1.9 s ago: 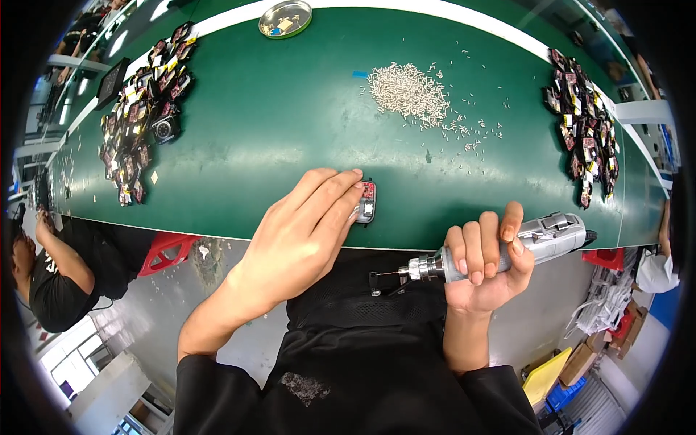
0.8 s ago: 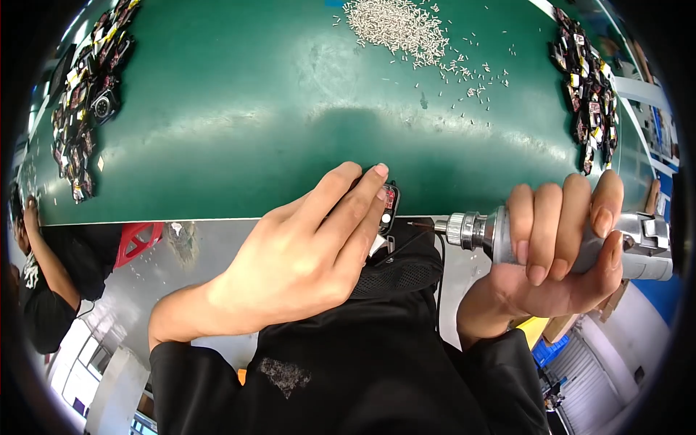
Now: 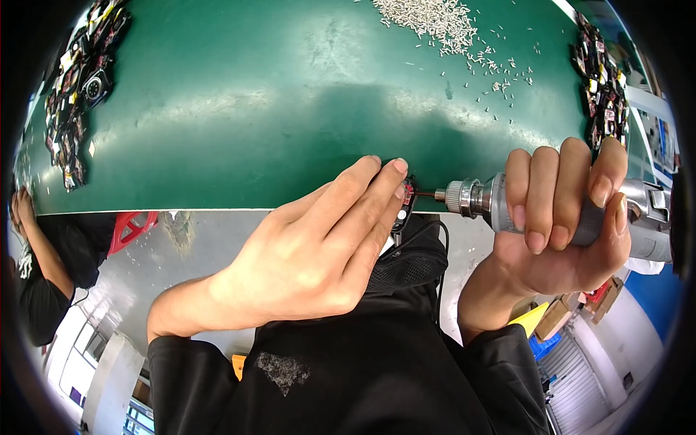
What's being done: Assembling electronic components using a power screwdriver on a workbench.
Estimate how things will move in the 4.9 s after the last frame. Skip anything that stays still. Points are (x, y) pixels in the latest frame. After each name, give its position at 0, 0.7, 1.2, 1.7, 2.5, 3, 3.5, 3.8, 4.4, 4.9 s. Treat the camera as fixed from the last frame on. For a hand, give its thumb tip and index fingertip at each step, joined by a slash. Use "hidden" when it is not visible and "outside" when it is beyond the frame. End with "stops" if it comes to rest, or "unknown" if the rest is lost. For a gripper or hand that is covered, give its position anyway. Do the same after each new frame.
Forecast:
silver electric screwdriver: (560, 210) (602, 228) (593, 226) (558, 205) (561, 210) (561, 209) (560, 209) (562, 210) (586, 251) (582, 253)
black module with red circuit board: (403, 201) (399, 193) (91, 85) hidden hidden hidden hidden hidden hidden hidden
left hand: (351, 224)/(386, 184) (347, 225)/(381, 179) (93, 114)/(80, 75) (312, 16)/outside (326, 8)/outside (319, 20)/(345, 1) (326, 10)/outside (314, 94)/(310, 95) (429, 227)/(426, 227) (429, 231)/(439, 243)
right hand: (624, 205)/(602, 197) (595, 237)/(563, 216) (605, 222)/(594, 213) (565, 197)/(554, 194) (562, 204)/(552, 202) (564, 204)/(552, 201) (564, 204)/(555, 202) (569, 200)/(558, 198) (641, 260)/(641, 250) (640, 264)/(634, 248)

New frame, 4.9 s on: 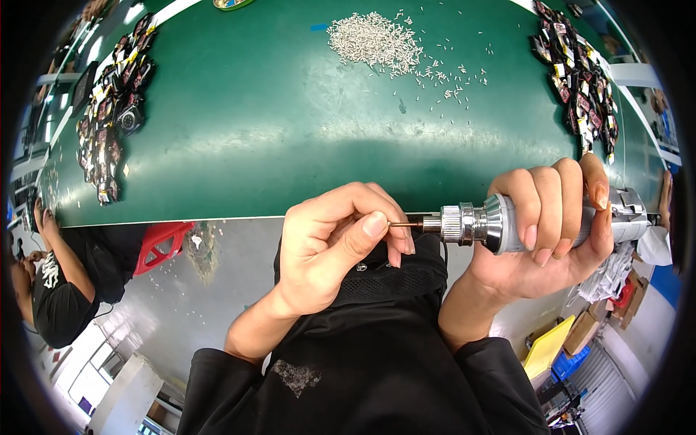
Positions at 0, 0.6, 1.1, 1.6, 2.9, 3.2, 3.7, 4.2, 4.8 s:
silver electric screwdriver: (541, 222) (543, 201) (503, 189) (502, 176) (450, 229) (446, 229) (523, 230) (510, 165) (500, 165)
black module with red circuit board: outside outside outside outside (379, 182) (389, 184) (391, 195) (396, 197) (399, 198)
left hand: (382, 218)/(399, 232) (369, 181)/(378, 170) outside outside (352, 191)/(369, 160) (359, 204)/(373, 172) (350, 218)/(372, 181) (350, 222)/(371, 181) (352, 225)/(371, 186)
right hand: (612, 218)/(601, 204) (600, 191)/(590, 175) (517, 168)/(506, 169) (501, 161)/(491, 162) (421, 221)/(410, 220) (403, 222)/(397, 217) (560, 224)/(536, 213) (570, 143)/(541, 135) (538, 141)/(512, 156)

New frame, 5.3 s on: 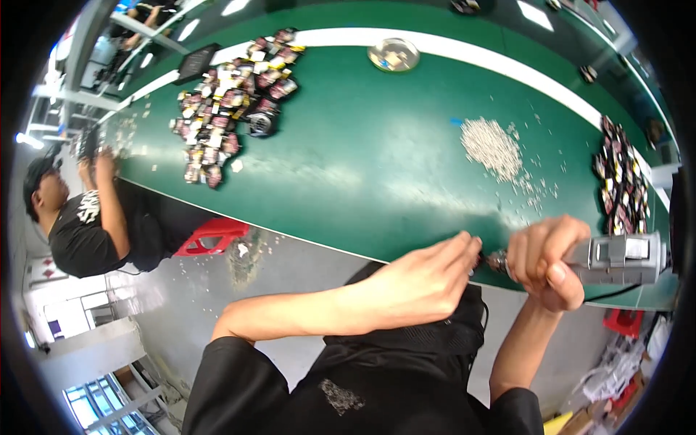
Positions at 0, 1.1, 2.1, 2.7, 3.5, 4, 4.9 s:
silver electric screwdriver: (582, 260) (564, 273) (565, 269) (567, 278) (569, 292) stops
left hand: (444, 282)/(465, 254) (475, 105)/(481, 94) (464, 233)/(466, 231) (472, 279)/(475, 290) (482, 278)/(478, 286) (475, 266)/(469, 295) (486, 273)/(483, 294)

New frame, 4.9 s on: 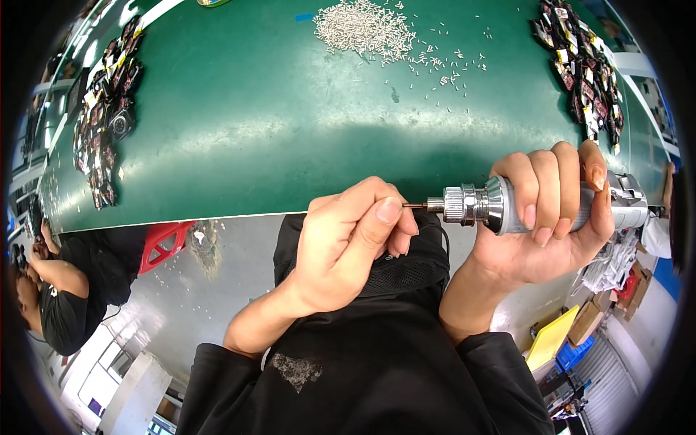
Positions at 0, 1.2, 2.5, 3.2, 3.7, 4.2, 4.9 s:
silver electric screwdriver: (541, 204) (535, 216) (524, 171) (513, 165) (509, 175) (459, 213) (488, 228)
black module with red circuit board: outside outside outside outside (314, 141) (336, 146) (373, 197)
left hand: (392, 196)/(403, 223) (373, 211)/(396, 255) (155, 47)/(155, 56) outside (286, 155)/(298, 111) (303, 163)/(322, 127) (328, 217)/(349, 178)
right hand: (610, 198)/(600, 185) (616, 210)/(603, 197) (549, 152)/(537, 155) (517, 146)/(507, 148) (514, 154)/(500, 158) (456, 201)/(446, 204) (480, 226)/(466, 217)

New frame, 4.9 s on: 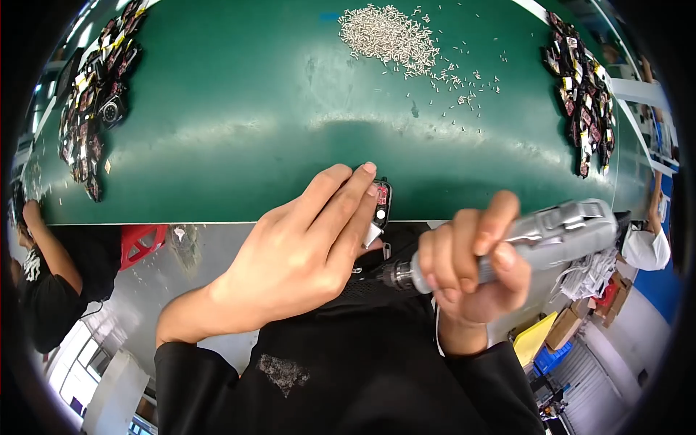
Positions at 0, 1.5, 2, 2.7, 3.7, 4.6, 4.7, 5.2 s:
silver electric screwdriver: (506, 248) (514, 190) (503, 200) (564, 198) (539, 199) (540, 197) (541, 193) (545, 198)
black module with red circuit board: (378, 207) (379, 199) (379, 202) (349, 209) hidden hidden hidden hidden
left hand: (337, 226)/(365, 189) (347, 223)/(371, 188) (349, 224)/(371, 191) (324, 215)/(347, 175) unknown
right hand: (498, 246)/(486, 237) (583, 172)/(553, 164) (570, 186)/(537, 189) (551, 203)/(535, 186) (535, 186)/(526, 187) stops

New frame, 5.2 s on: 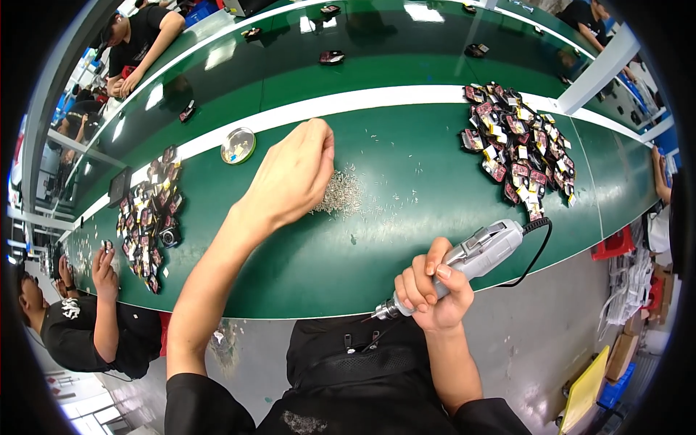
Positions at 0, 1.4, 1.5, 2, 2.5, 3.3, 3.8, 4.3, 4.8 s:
silver electric screwdriver: (455, 269) (439, 307) (437, 299) (440, 274) (432, 272) (416, 292) (395, 317) (421, 295) (396, 274)
black module with red circuit board: (187, 110) (187, 110) (187, 110) (187, 110) (161, 125) (315, 279) (337, 291) stops
left hand: (324, 154)/(321, 152) (344, 313)/(343, 317) (347, 310)/(344, 313) (176, 165)/(177, 178) (166, 127)/(156, 121) (307, 297)/(318, 270) (333, 305)/(336, 286) (329, 319)/(335, 292) (329, 318)/(335, 293)
right hand: (441, 266)/(433, 271) (481, 292)/(471, 287) (479, 282)/(468, 279) (458, 252)/(450, 257) (430, 257)/(425, 261) (421, 284)/(413, 286) (371, 311)/(366, 312) (455, 280)/(434, 279) (414, 256)/(408, 262)

